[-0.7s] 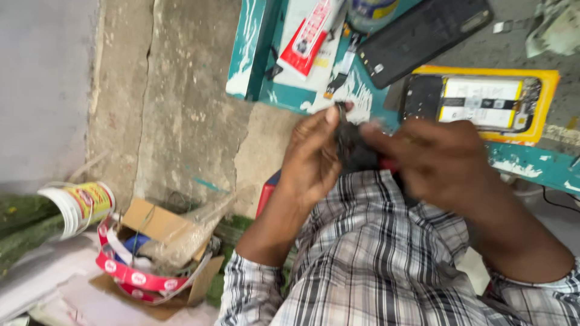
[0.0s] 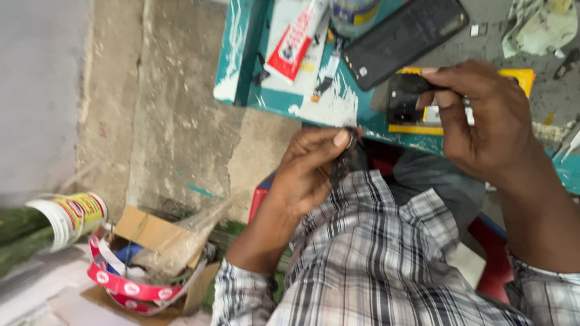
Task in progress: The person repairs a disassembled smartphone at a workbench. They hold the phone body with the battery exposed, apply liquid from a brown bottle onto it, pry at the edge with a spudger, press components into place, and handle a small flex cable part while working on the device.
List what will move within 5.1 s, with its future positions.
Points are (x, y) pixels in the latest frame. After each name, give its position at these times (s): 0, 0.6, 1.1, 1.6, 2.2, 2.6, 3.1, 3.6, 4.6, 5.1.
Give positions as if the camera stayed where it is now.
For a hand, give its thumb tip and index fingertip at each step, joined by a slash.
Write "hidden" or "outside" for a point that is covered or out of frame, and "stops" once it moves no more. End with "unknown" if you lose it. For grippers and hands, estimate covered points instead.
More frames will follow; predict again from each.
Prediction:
small black phone circuit board: (345, 154) (366, 166) (360, 149) (380, 134) (382, 134) (393, 154) (392, 152) (397, 145) (413, 97) (445, 91)
green and black cleaning brush: (435, 88) (479, 83) (540, 55) (484, 83) (534, 88) (509, 107) (545, 87) (536, 94) outside outside
left hand: (340, 140)/(348, 133) (368, 148)/(378, 147) (353, 135)/(359, 128) (359, 128)/(362, 119) (366, 128)/(369, 121) (383, 142)/(392, 136) (390, 142)/(403, 140) (388, 138)/(398, 132) (398, 90)/(401, 82) (423, 74)/(417, 71)
right hand: (430, 110)/(417, 100) (384, 172)/(410, 129) (375, 135)/(410, 65) (395, 149)/(424, 93) (401, 149)/(456, 86) (429, 150)/(507, 78) (415, 148)/(467, 69) (426, 139)/(482, 70) (463, 112)/(540, 84) outside

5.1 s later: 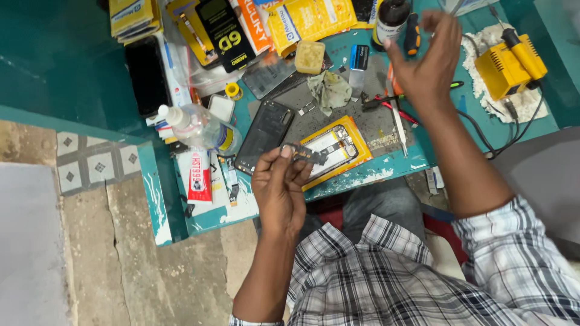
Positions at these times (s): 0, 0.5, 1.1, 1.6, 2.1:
small black phone circuit board: (306, 154) (315, 149) (323, 148) (325, 147) (314, 157)
brown bottle: (390, 22) (390, 22) (371, 85) (368, 84) (397, 31)
left hand: (284, 153)/(281, 152) (293, 153)/(290, 153) (304, 148)/(301, 149) (305, 147)/(302, 148) (294, 157)/(292, 155)
right hand: (389, 44)/(422, 18) (380, 44)/(408, 8) (357, 118)/(347, 117) (351, 119)/(340, 117) (380, 33)/(398, 26)

